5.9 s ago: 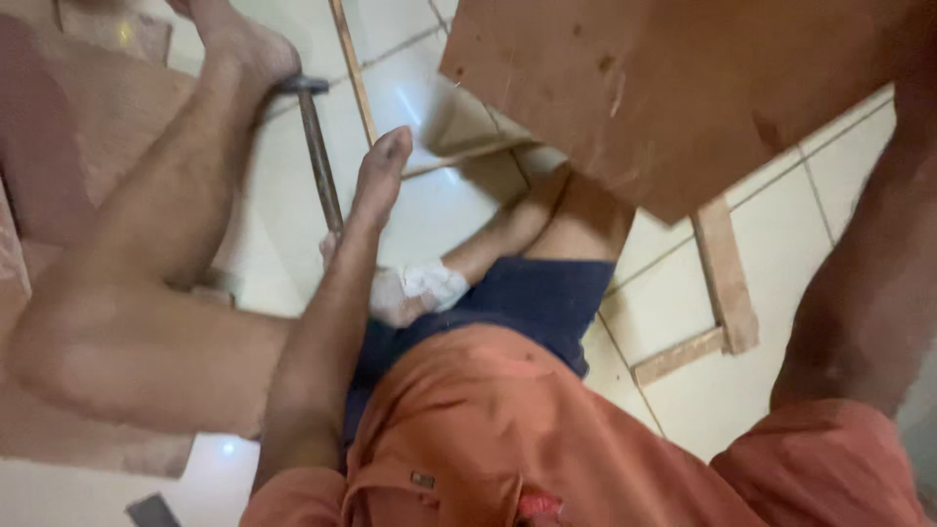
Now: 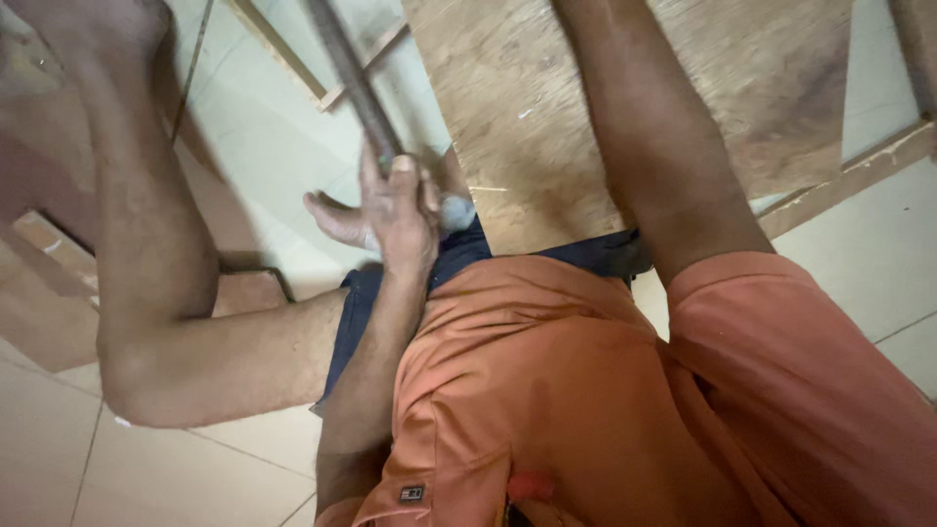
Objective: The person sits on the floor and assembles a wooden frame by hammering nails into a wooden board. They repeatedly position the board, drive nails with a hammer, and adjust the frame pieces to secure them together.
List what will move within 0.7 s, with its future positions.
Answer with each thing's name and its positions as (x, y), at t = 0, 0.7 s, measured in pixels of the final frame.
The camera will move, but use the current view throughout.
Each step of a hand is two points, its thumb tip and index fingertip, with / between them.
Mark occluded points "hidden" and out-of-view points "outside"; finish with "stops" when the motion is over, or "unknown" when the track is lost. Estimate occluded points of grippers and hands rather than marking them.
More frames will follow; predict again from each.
square plywood board: (644, 95) outside
hammer with dark handle: (356, 85) (440, 9)
left hand: (408, 167)/(365, 134) (482, 112)/(439, 80)
right hand: (559, 11)/(568, 2) outside

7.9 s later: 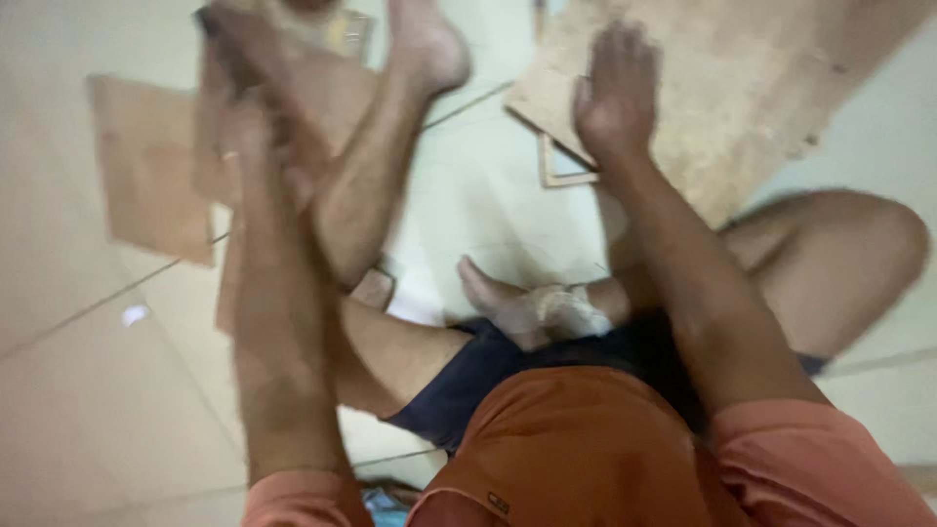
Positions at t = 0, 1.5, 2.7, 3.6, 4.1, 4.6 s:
square plywood board: (710, 81) (711, 69) (533, 22) (621, 89) (618, 106) (631, 116)
hammer with dark handle: (239, 70) (266, 147) hidden hidden hidden hidden
thin square wooden frame: (568, 161) (568, 161) (679, 82) hidden hidden hidden
left hand: (252, 55)/(241, 43) (610, 229)/(621, 190) (408, 12)/outside (516, 115)/(529, 90) (536, 124)/(552, 99) (546, 119)/(539, 108)
right hand: (579, 81)/(600, 31) (732, 142)/(730, 125) (792, 88)/(838, 52) (788, 62)/(788, 74) unknown

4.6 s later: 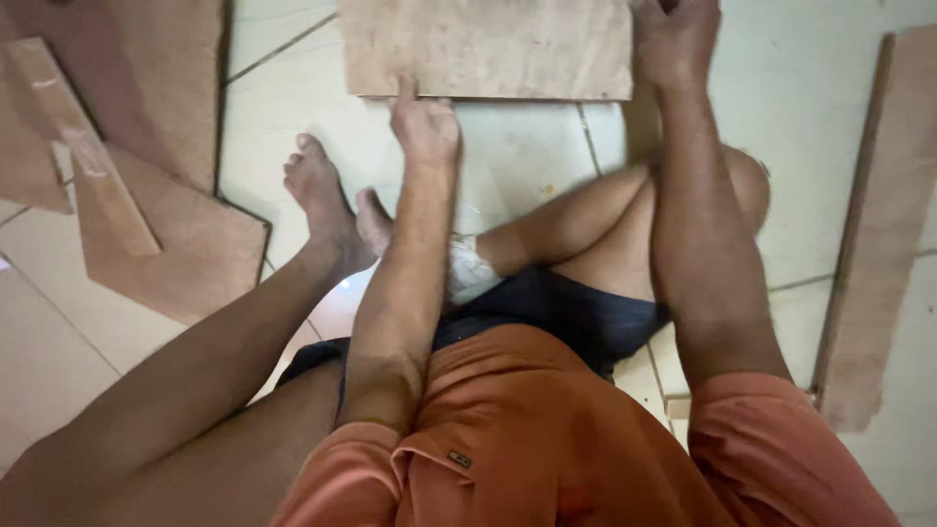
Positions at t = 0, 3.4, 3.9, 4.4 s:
square plywood board: (488, 41) (563, 85) (569, 82) (572, 92)
right hand: outside (621, 92)/(613, 52) (616, 83)/(639, 40) (617, 85)/(643, 67)

